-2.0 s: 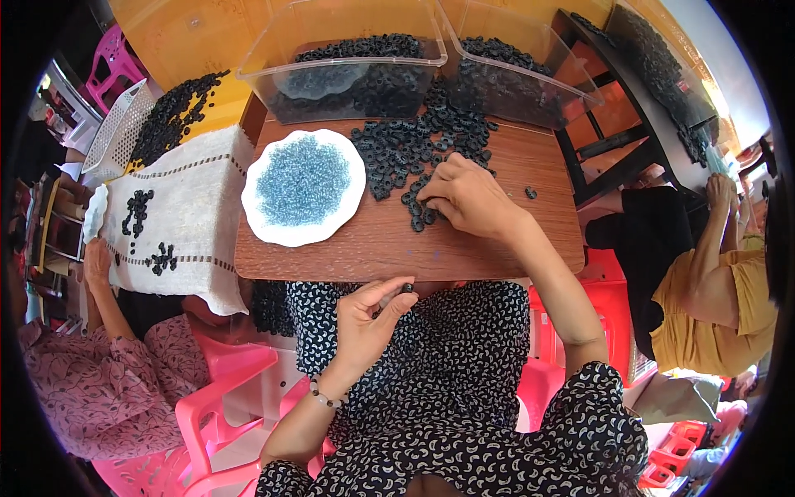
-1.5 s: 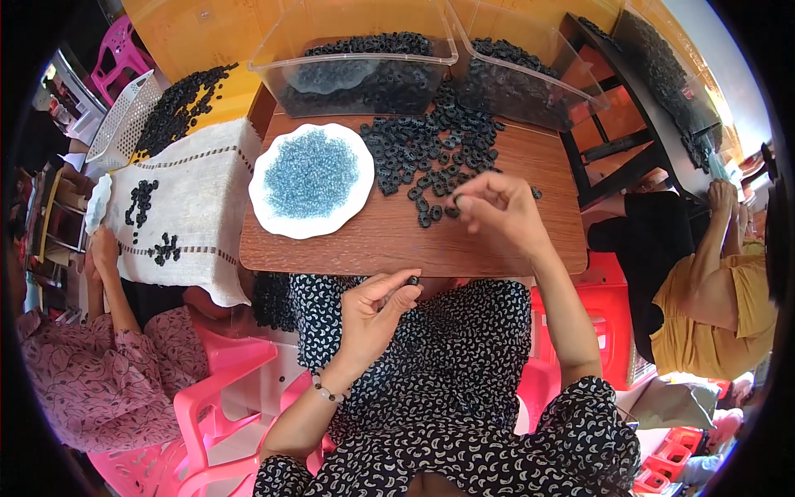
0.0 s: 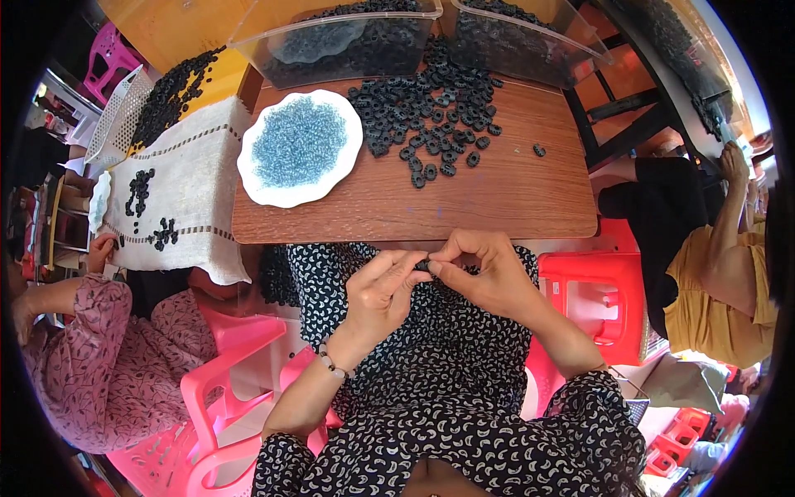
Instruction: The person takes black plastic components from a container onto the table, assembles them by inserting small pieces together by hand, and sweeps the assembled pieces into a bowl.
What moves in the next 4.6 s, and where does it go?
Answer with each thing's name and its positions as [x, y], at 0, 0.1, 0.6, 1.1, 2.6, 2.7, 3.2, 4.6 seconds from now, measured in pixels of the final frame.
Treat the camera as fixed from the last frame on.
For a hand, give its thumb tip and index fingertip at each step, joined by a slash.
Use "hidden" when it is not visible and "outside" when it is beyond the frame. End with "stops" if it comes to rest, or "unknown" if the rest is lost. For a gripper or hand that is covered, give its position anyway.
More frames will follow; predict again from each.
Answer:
black plastic clip piece: [421, 265] [422, 266] [428, 271] [430, 274] outside hidden hidden hidden
black plastic clip piece: [427, 265] [428, 266] [436, 274] [435, 275] outside hidden hidden hidden
left hand: [419, 272]/[423, 252] [419, 273]/[425, 253] [426, 280]/[430, 256] [425, 282]/[432, 259] [428, 268]/[428, 257] [426, 267]/[424, 259] [427, 269]/[421, 266] [397, 231]/[410, 218]
right hand: [435, 267]/[438, 266] [434, 268]/[437, 269] [442, 272]/[424, 255] [447, 270]/[406, 265] outside/[528, 8] outside/[522, 6] [460, 91]/[458, 87] [417, 179]/[413, 165]

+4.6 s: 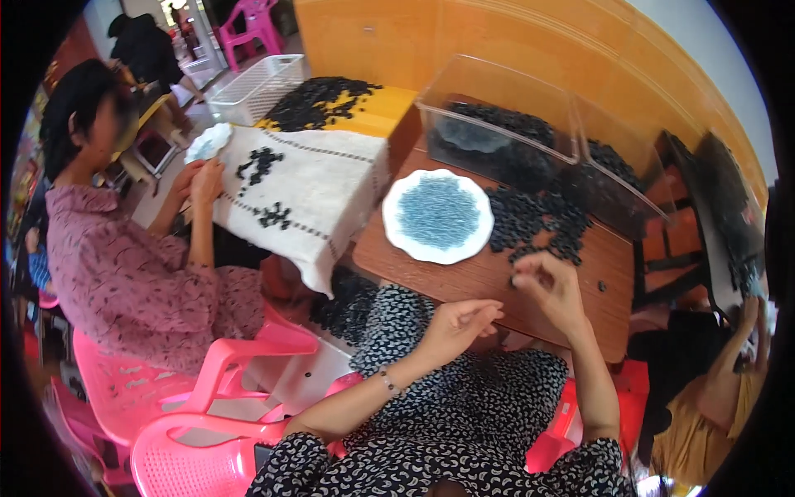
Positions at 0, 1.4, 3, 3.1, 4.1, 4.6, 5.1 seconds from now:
handful of black plastic pieces: hidden hidden hidden hidden [573, 176] [545, 283] [544, 282]
left hand: [492, 311]/[500, 306] [482, 308]/[492, 310] [482, 317]/[491, 322] [482, 317]/[492, 323] [508, 326]/[516, 338] [528, 252]/[532, 266] [510, 249]/[516, 255]
right hand: [518, 280]/[519, 269] [523, 128]/[527, 133] [466, 154]/[476, 155] [466, 153]/[477, 154] [572, 187]/[575, 200] [540, 285]/[551, 280] [563, 262]/[555, 254]

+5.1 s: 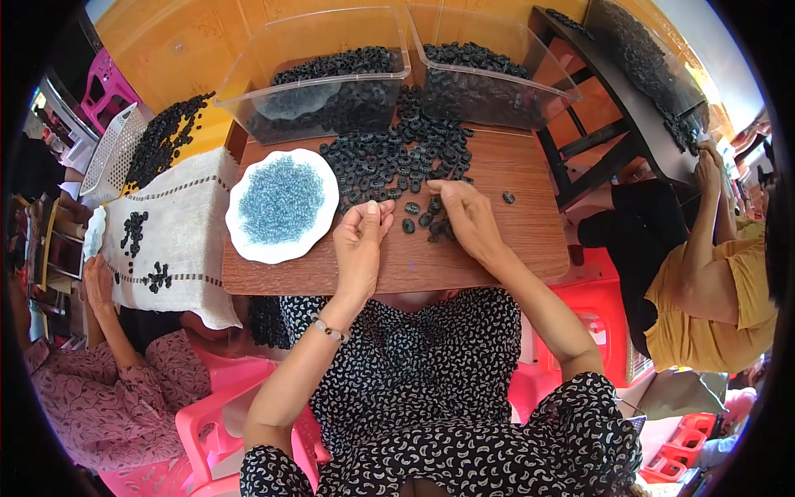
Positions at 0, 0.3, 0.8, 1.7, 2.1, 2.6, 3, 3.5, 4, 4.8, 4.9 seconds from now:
black plastic clip piece: hidden hidden [378, 285] [406, 305] [414, 307] [420, 319] [403, 299] [388, 286] [354, 271] [333, 261] [329, 259]
left hand: [373, 204]/[386, 206] [364, 217]/[379, 218] [365, 281]/[381, 272] [387, 300]/[406, 291] [398, 306]/[410, 295] [423, 330]/[431, 313] [412, 312]/[412, 287] [398, 297]/[395, 275] [365, 279]/[360, 260] [347, 268]/[339, 249] [341, 265]/[331, 244]
right hand: [443, 191]/[433, 184] [471, 175]/[440, 179] [504, 175]/[471, 189] [417, 319]/[422, 295] [421, 317]/[420, 301] [429, 320]/[417, 310] [444, 247]/[442, 236] [436, 240]/[434, 231] [337, 212]/[337, 202] [326, 203]/[331, 199] [326, 204]/[332, 198]

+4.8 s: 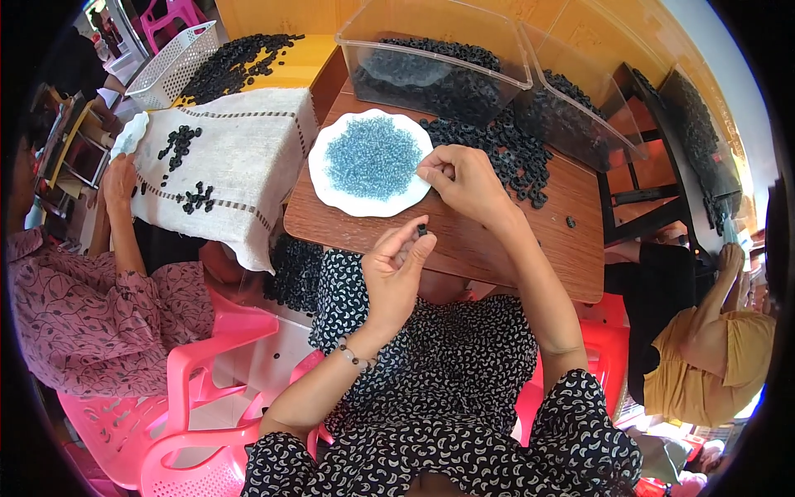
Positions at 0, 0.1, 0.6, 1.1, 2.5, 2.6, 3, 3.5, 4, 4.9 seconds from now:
black plastic clip piece: [421, 230] [418, 227] [450, 255] [463, 270] [465, 275] [464, 275] [466, 276] [468, 280] [471, 289] [470, 286]
small metal spring: [416, 168] [422, 172] [464, 252] hidden hidden hidden hidden hidden hidden hidden
black plastic clip piece: hidden hidden hidden hidden [499, 240] [498, 240] [492, 266] [478, 278] [476, 289] [474, 286]
left hand: [435, 240]/[428, 220] [430, 235]/[423, 213] [452, 267]/[453, 240] [464, 280]/[467, 256] [466, 286]/[472, 263] [466, 286]/[472, 263] [466, 288]/[472, 262] [467, 289]/[474, 267] [463, 296]/[475, 279] [461, 292]/[473, 273]
right hand: [425, 173]/[427, 171] [429, 174]/[433, 171] [479, 256]/[481, 248] [478, 275]/[478, 265] [505, 245]/[508, 237] [505, 245]/[509, 239] [500, 270]/[495, 259] [488, 285]/[486, 272] [486, 291]/[484, 283] [482, 284]/[480, 282]

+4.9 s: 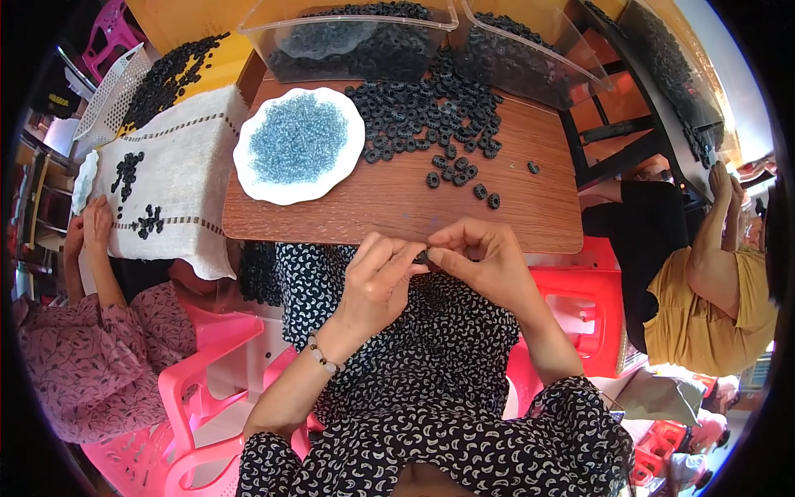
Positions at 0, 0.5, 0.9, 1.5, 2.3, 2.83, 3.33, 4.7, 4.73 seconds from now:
right hand: [434, 254]/[433, 251] [436, 257]/[435, 257] [433, 262]/[439, 265] [438, 259]/[440, 263] [437, 261]/[434, 258] [430, 265]/[438, 269] [450, 254]/[434, 256] [447, 237]/[412, 265] [449, 234]/[413, 263]

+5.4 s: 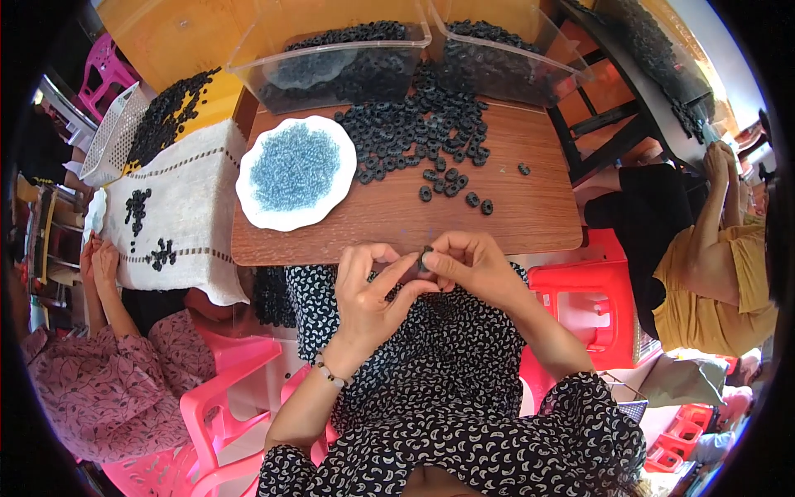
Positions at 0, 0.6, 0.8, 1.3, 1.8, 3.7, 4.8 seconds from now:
left hand: [422, 284]/[414, 254] [414, 267]/[413, 261] [415, 269]/[412, 265] [430, 287]/[420, 291] [394, 257]/[399, 258] [445, 211]/[443, 209] [389, 268]/[355, 251]
right hand: [429, 254]/[431, 264] [513, 24]/[515, 35] [515, 58]/[515, 63] [484, 218]/[501, 193] [478, 216]/[491, 196] [476, 227]/[493, 216] [433, 300]/[436, 291]

